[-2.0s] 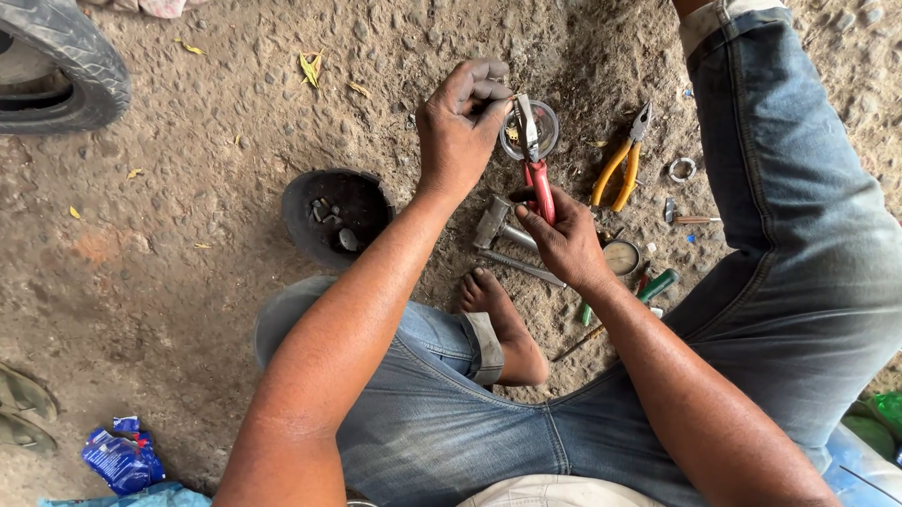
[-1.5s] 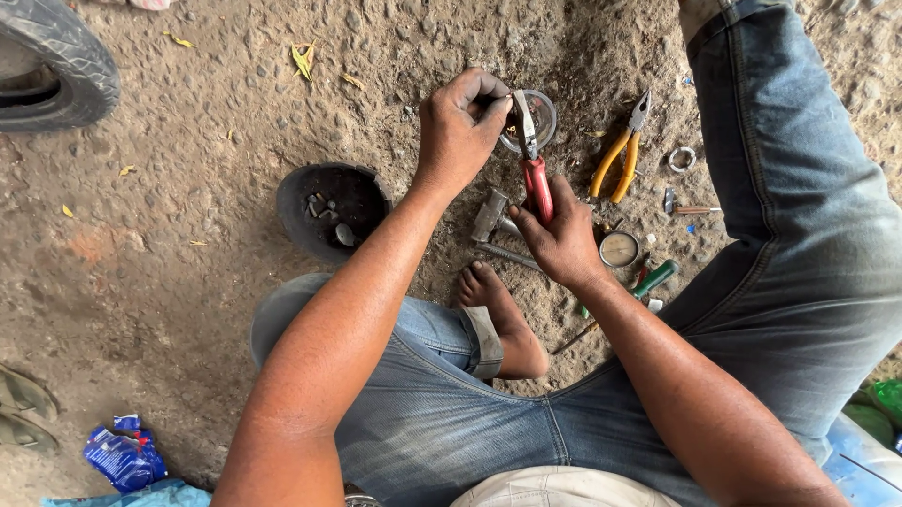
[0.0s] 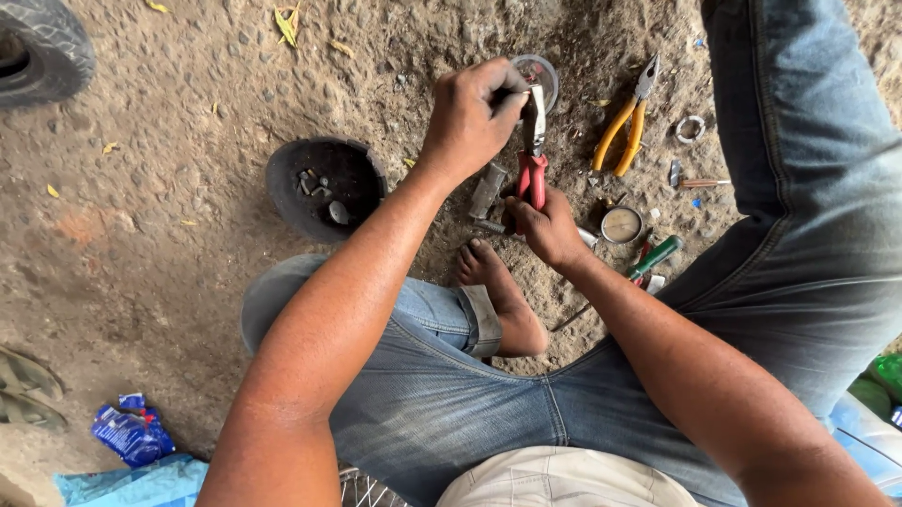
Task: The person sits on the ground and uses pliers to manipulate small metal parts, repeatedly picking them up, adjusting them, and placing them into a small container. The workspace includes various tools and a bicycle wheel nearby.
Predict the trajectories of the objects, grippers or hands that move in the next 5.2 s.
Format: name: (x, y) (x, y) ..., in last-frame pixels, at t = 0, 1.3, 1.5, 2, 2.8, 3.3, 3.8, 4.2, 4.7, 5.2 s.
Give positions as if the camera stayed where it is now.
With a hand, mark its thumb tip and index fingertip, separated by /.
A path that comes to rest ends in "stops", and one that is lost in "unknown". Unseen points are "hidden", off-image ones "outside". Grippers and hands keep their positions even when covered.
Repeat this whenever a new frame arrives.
small metal part: (528, 90) (519, 94) (520, 94) (512, 91) stops
left hand: (522, 91)/(518, 98) (514, 96)/(512, 102) (511, 96)/(508, 105) (506, 98)/(501, 104) (504, 101)/(500, 105) (500, 101)/(499, 101) stops

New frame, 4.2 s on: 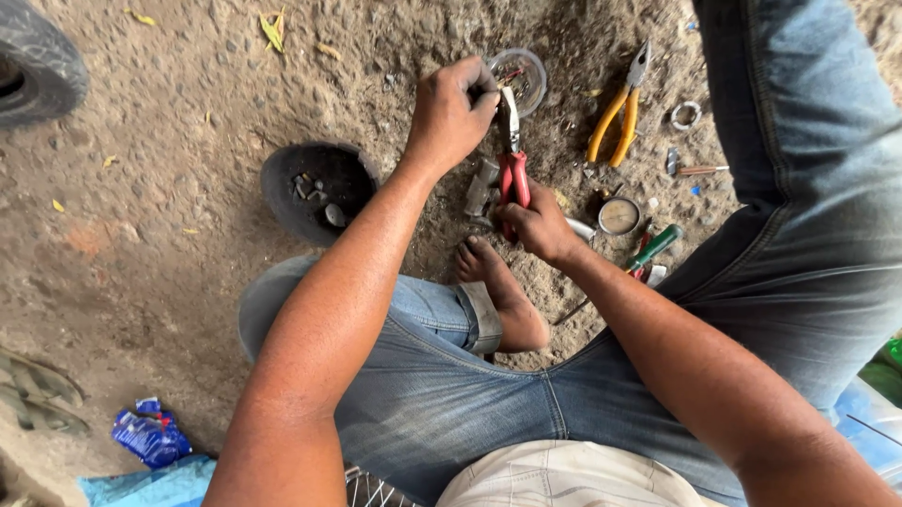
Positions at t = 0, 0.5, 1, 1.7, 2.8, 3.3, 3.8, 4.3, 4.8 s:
red-handled pliers: (514, 156) (515, 150) (513, 152) (518, 139) (537, 117) (515, 126) (514, 126) (511, 128) (520, 121)
left hand: (489, 90)/(487, 95) (488, 92)/(485, 95) (486, 95)/(485, 100) (498, 113)/(492, 114) (494, 96)/(491, 93) (492, 100)/(483, 101) (484, 96)/(478, 98) stops
right hand: (503, 208)/(502, 195) (506, 206)/(509, 198) (502, 207)/(500, 197) (511, 191)/(513, 180) (532, 177)/(547, 134) (512, 176)/(522, 133) (511, 174)/(518, 152) (510, 177)/(518, 137) (519, 168)/(532, 152)

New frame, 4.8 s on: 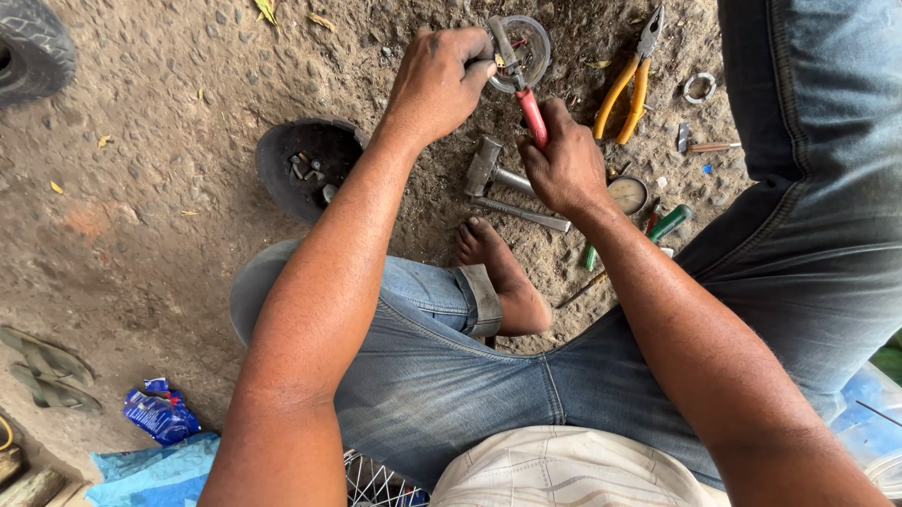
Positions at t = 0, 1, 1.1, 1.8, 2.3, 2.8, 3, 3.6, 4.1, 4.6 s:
red-handled pliers: (524, 93) (551, 58) (529, 73) (590, 50) (594, 55) (495, 196) (496, 214) (507, 221) hidden hidden
small metal part: (498, 62) hidden hidden hidden hidden hidden hidden hidden hidden (599, 106)
left hand: (489, 64)/(483, 74) (506, 63)/(497, 49) (504, 59)/(497, 37) (454, 93)/(452, 89) (464, 22)/(446, 24) (447, 13)/(435, 11) (467, 31)/(456, 29) (562, 109)/(584, 93) (556, 102)/(562, 82) (590, 110)/(617, 82)
right hand: (523, 144)/(538, 127) (541, 117)/(554, 90) (532, 127)/(544, 101) (560, 102)/(565, 82) (567, 107)/(577, 81) (506, 209)/(521, 209) (498, 227)/(515, 216) (518, 219)/(512, 209) (500, 220)/(502, 204) (499, 195)/(513, 184)

